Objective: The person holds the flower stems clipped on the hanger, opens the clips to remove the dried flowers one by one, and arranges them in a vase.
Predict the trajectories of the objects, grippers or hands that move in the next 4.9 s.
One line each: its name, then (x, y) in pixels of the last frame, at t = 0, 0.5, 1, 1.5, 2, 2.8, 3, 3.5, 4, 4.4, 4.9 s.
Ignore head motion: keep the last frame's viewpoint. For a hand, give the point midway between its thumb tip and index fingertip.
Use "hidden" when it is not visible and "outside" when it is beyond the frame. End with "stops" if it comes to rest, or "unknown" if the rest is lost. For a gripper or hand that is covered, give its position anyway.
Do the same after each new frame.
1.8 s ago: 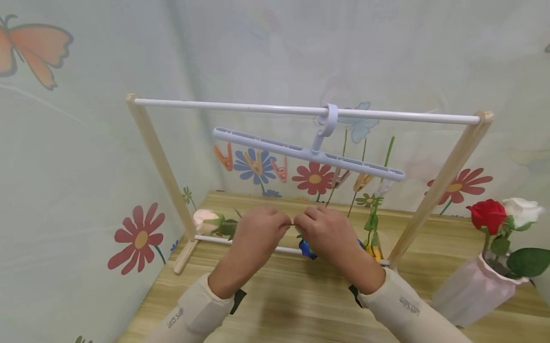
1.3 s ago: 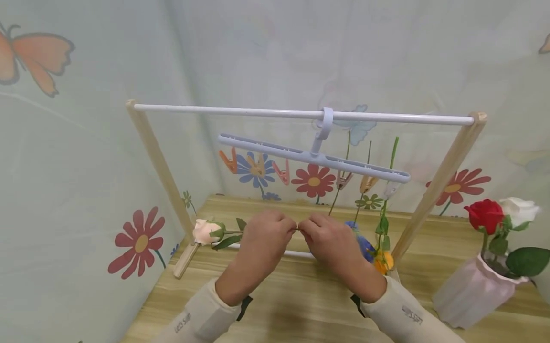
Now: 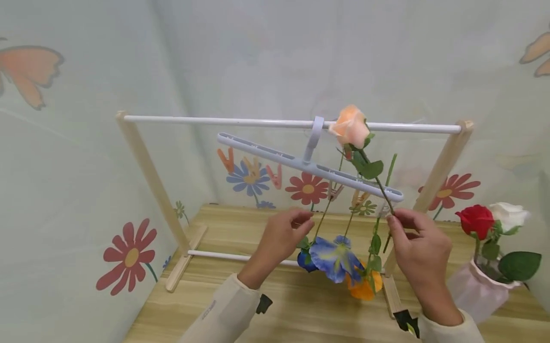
peach rose: (353, 136) (410, 120) (495, 103) (522, 121) (501, 139) (491, 228) stops
dark blue rose: (306, 259) (306, 259) (306, 259) (307, 260) (306, 264) (308, 269) (310, 270) (312, 271) (315, 274) stops
left hand: (308, 218) (319, 208) (323, 208) (322, 209) (320, 211) (320, 211) (321, 211) (322, 212) (324, 213) stops
right hand: (385, 213) (422, 209) (478, 205) (515, 219) (515, 233) (503, 219) (477, 215) (409, 207) (361, 202) (340, 195) (332, 190)

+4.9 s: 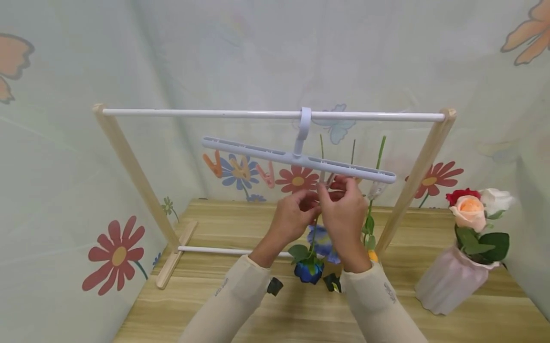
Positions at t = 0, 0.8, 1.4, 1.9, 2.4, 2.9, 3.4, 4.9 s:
dark blue rose: (308, 268) (307, 269) (303, 272) (297, 275) (286, 280) (262, 287) (247, 284) (227, 245)
left hand: (316, 202) (316, 204) (315, 205) (310, 208) (301, 217) (289, 230) (282, 233) (293, 228)
right hand: (320, 181) (320, 181) (319, 181) (319, 183) (321, 181) (323, 181) (327, 182) (302, 227)

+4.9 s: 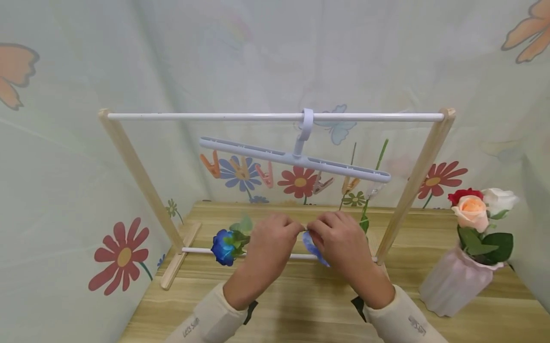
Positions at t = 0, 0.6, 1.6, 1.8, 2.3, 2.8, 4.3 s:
dark blue rose: (229, 246) (225, 248) (276, 181) (305, 165) (394, 135) (483, 121) (506, 204)
light blue iris: (313, 247) (313, 247) (313, 247) (313, 247) (313, 247) (313, 247) (333, 251)
left hand: (294, 228) (297, 235) (312, 233) (317, 227) (327, 213) (338, 204) (337, 205)
right hand: (303, 227) (306, 233) (344, 218) (363, 215) (406, 212) (459, 210) (517, 217)

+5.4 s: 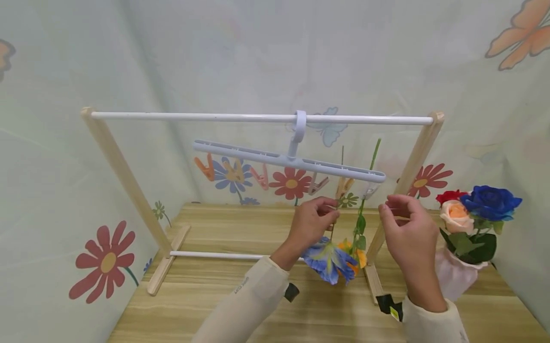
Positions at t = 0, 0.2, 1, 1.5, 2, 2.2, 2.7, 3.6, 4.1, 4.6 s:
light blue iris: (329, 259) (330, 260) (331, 262) (330, 263) (333, 263) (333, 264) (332, 267) (298, 281) (276, 277) (247, 243)
left hand: (334, 209) (334, 209) (337, 210) (337, 210) (337, 210) (338, 210) (337, 211) (315, 232) (304, 235) (294, 233)
right hand: (377, 200) (364, 197) (342, 187) stops

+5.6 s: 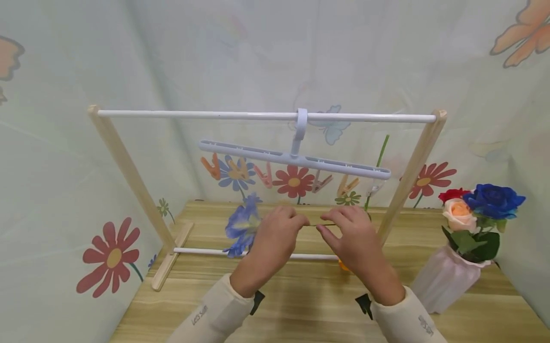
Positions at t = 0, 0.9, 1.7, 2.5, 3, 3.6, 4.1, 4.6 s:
light blue iris: (246, 226) (251, 226) (275, 205) (372, 168) (473, 165) (532, 160) (540, 167) (541, 221)
orange flower: (345, 265) (345, 265) (345, 265) (345, 265) (345, 265) (345, 265) (352, 247) (354, 248)
left hand: (297, 224) (303, 228) (320, 232) (332, 228) (340, 214) (351, 202) (358, 200) (359, 203)
right hand: (315, 221) (312, 230) (330, 223) (387, 217) (448, 219) (492, 217) (492, 224) (500, 222)

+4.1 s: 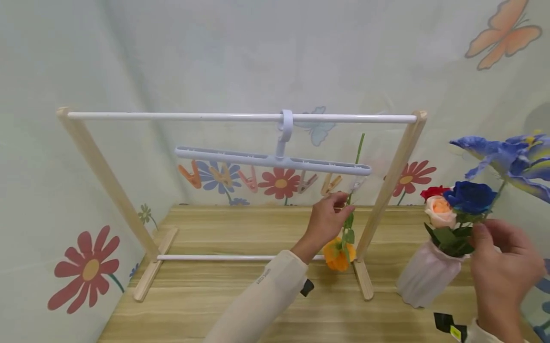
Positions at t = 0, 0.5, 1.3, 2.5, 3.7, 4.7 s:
light blue iris: (511, 164) (514, 215) (500, 232) (488, 244) stops
orange flower: (340, 251) (341, 253) (344, 262) (345, 267) (345, 272) (332, 279)
left hand: (345, 200) (346, 202) (346, 207) (349, 211) (349, 212) (342, 219)
right hand: (470, 219) (477, 217) (460, 247) (386, 203) (357, 185) (357, 182)

